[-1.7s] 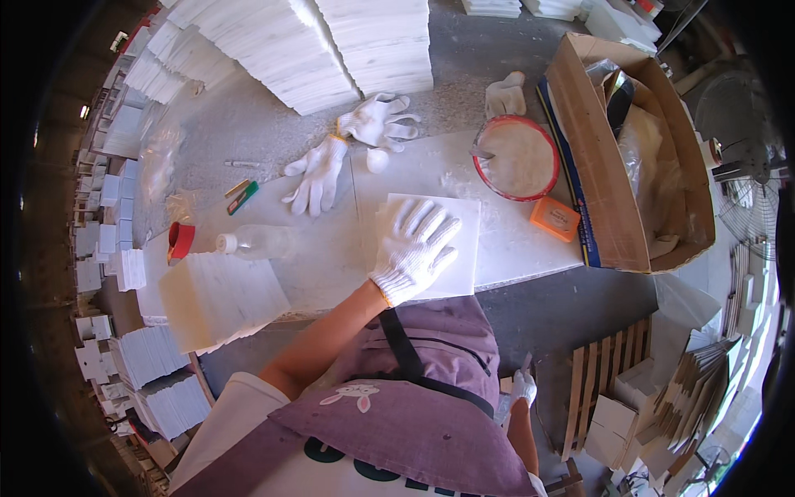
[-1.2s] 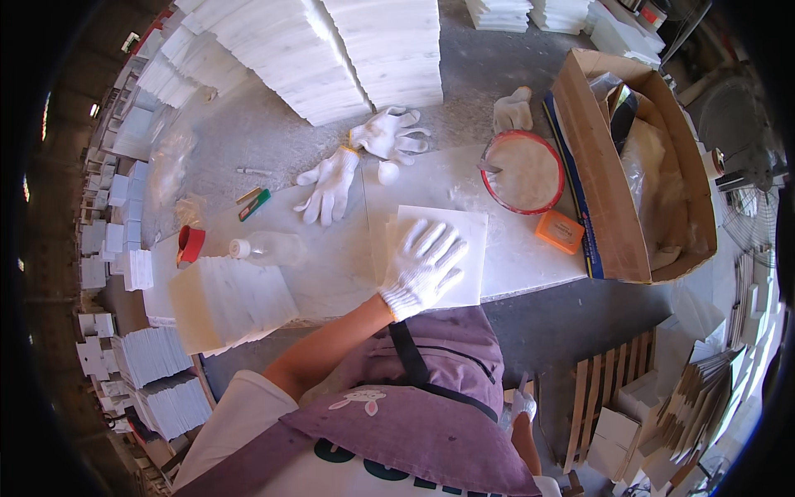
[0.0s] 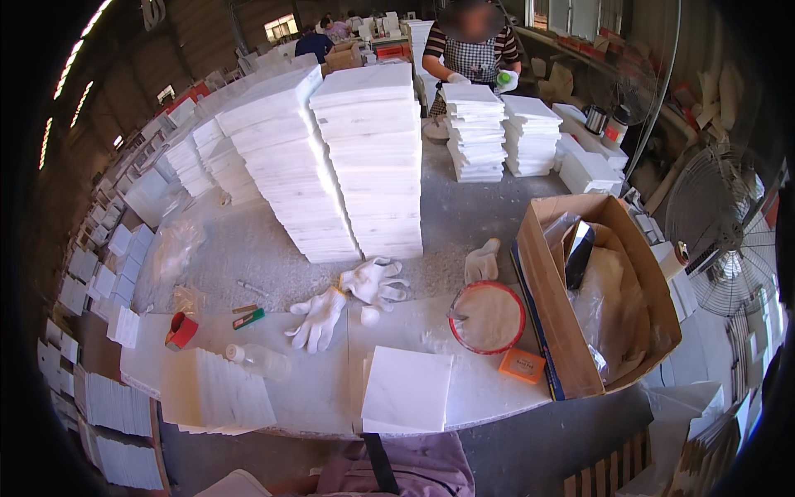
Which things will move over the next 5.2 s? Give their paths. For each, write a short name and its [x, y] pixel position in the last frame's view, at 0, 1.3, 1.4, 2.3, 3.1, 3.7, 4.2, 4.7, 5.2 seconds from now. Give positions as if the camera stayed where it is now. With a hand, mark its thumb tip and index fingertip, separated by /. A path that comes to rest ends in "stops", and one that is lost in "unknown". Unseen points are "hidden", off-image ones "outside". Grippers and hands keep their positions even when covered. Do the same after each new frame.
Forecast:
small metal scraper blade: hidden [520, 464] [517, 469] [515, 458] [514, 462] [518, 450] [479, 420] [442, 419] [483, 379]
left hand: [343, 436]/[338, 433] [338, 481]/[333, 476] [336, 480]/[332, 474] [501, 452]/[510, 420] [395, 438]/[391, 415] [380, 435]/[374, 416] [373, 425]/[365, 404] [387, 438]/[375, 414] [372, 453]/[368, 431]
right hand: outside [514, 472]/[518, 472] [515, 471]/[519, 472] [511, 464]/[516, 464] [509, 468]/[513, 469] [510, 460]/[513, 458] [469, 434]/[465, 425] [440, 435]/[442, 426] [494, 399]/[493, 386]

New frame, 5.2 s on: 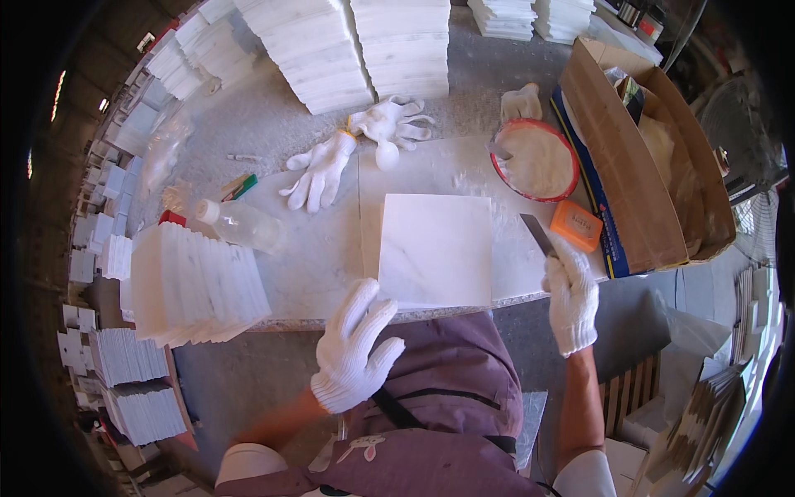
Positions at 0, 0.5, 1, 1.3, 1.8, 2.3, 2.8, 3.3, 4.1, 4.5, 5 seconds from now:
small metal scraper blade: [539, 236] [556, 185] [560, 191] stops
white knit glove with yellow cuff: [320, 168] [320, 168] [320, 168] [320, 168] [320, 168] [333, 164] [359, 166] [337, 352] [372, 331] [385, 339] [400, 307]
clear plastic bottle with white cap: [245, 226] [245, 226] [245, 226] [245, 226] [245, 226] [245, 226] [245, 226] [245, 226] [245, 226] [245, 218] [328, 255]
left hand: [395, 341]/[391, 306] [362, 288]/[372, 259] [357, 288]/[368, 270] [362, 297]/[374, 280] [351, 228]/[351, 205] [315, 155]/[296, 142] [319, 196]/[321, 174] [324, 294]/[327, 259] [267, 239]/[218, 234] [272, 213]/[222, 205] [332, 276]/[305, 219]
right hand: [552, 265]/[551, 247] [566, 188]/[564, 175] outside/[234, 449] outside/[206, 485] outside [345, 382]/[319, 351] [414, 298]/[420, 246] [375, 304]/[364, 290] [398, 319]/[390, 300] [402, 325]/[397, 299] [433, 283]/[430, 245]

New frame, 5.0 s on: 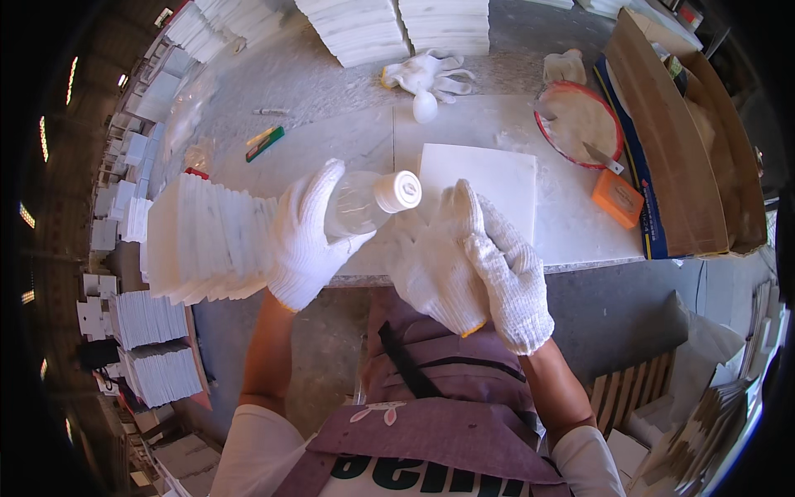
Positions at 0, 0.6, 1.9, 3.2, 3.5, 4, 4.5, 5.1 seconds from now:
white knit glove with yellow cuff: [435, 265] [423, 259] [418, 256] [536, 209] [534, 205] [528, 214] [532, 228] [539, 252]
clear plastic bottle with white cap: [358, 204] [383, 190] [400, 172] [257, 166] stops
left hand: [360, 230]/[334, 165] [335, 212]/[359, 151] [343, 168]/[391, 127] [286, 160]/[240, 161] [294, 190]/[249, 184] [485, 278]/[481, 244] stops
right hand: [472, 240]/[470, 199] [456, 230]/[450, 191] [448, 224]/[442, 199] [542, 199]/[530, 171] [546, 209]/[527, 181] [546, 215]/[531, 188] [535, 202]/[518, 175] [544, 226]/[527, 201]

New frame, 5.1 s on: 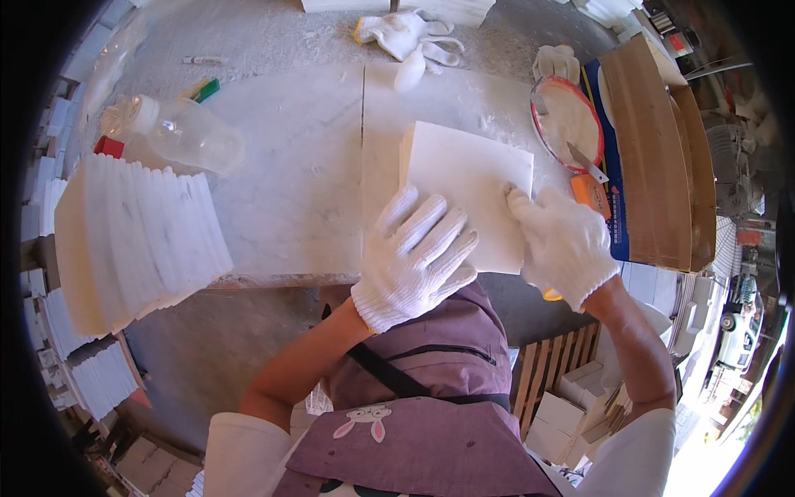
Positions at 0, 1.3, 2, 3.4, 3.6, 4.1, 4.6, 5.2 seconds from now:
white knit glove with yellow cuff: [537, 258] [530, 210] [575, 282] [554, 273] [553, 273] [539, 236] [524, 226] [523, 225]
left hand: [470, 273]/[468, 239] [458, 263]/[465, 231] [526, 356]/[550, 308] [448, 312]/[469, 291] [413, 276]/[421, 244] [398, 245]/[372, 200] [430, 223]/[387, 200] [462, 197]/[427, 197]
right hand: [532, 226]/[515, 197] [525, 183]/[516, 155] [615, 290]/[622, 271] [597, 280]/[596, 259] [596, 276]/[596, 253] [559, 233]/[566, 206] [534, 220]/[546, 190] [541, 219]/[548, 189]

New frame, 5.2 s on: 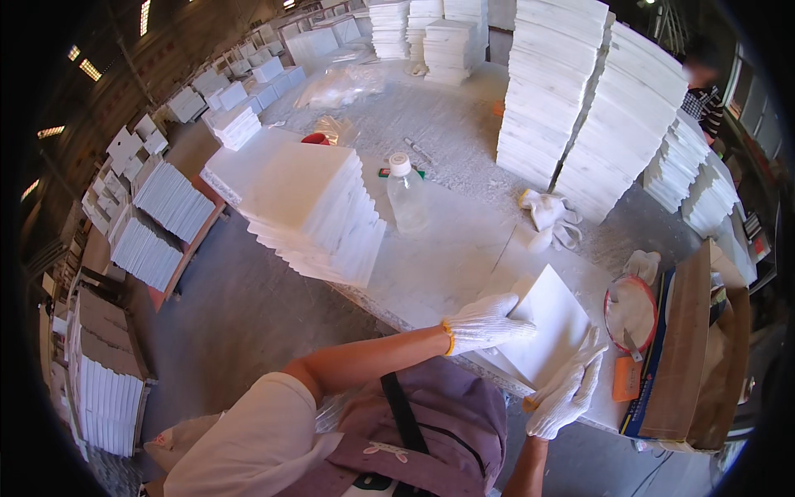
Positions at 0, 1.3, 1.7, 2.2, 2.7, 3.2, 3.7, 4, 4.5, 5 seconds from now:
white marble tile with grey vein: [544, 326] [279, 164] [271, 159] [288, 129] [294, 132] [298, 138] [301, 140] [297, 136] [295, 167] [272, 148]
white knit glove with yellow cuff: [565, 373] [577, 378] [603, 380] [409, 239] [384, 196] [375, 193] [369, 205] [452, 366] [511, 421] [507, 420]
left hand: [534, 329]/[513, 324] [235, 149]/[246, 144] [227, 151]/[236, 144] [251, 145]/[260, 138] [254, 147]/[265, 140] [258, 152]/[269, 142] [262, 155]/[276, 145] [256, 151]/[268, 144] [251, 152]/[262, 149] [229, 158]/[238, 155]
right hand: [579, 370]/[594, 354] [609, 378]/[625, 357] [631, 383]/[655, 357] [406, 211]/[400, 171] [365, 175]/[361, 169] [357, 173]/[357, 173] [363, 194]/[361, 189] [432, 343]/[418, 315] [534, 401]/[525, 378] [525, 403]/[521, 380]

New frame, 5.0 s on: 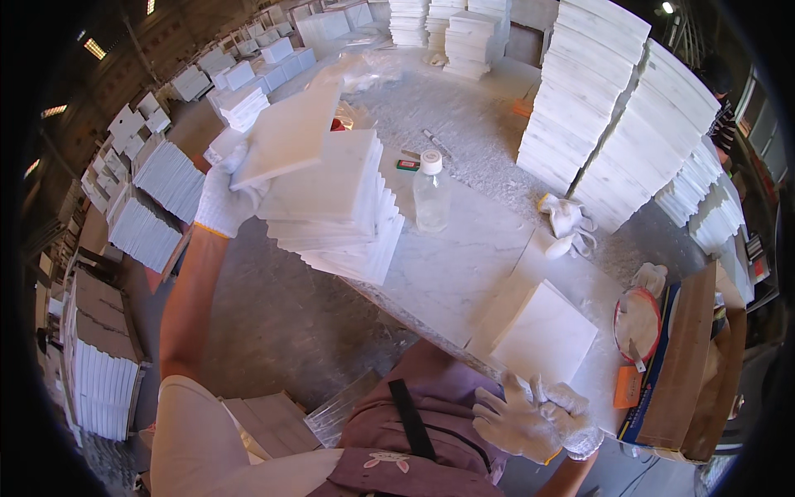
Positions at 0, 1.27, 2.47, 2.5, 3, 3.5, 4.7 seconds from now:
white marble tile with grey vein: [289, 134] [350, 170] stops
white marble tile: [545, 335] [545, 335] [545, 335] [545, 335] [545, 335] [545, 340] [616, 357]
white knit glove with yellow cuff: [517, 422] [544, 441] [489, 227] stops
left hand: [242, 143]/[252, 140] [459, 307]/[484, 279] [457, 410]/[469, 405] [457, 411]/[468, 407] [492, 341]/[504, 312] [499, 338]/[506, 295] [535, 373]/[525, 372]
right hand: [537, 408]/[534, 385] [581, 428]/[585, 408] [547, 261]/[557, 245] [546, 267]/[560, 251] [555, 411]/[575, 399] [525, 400]/[552, 389] [602, 394]/[590, 388]

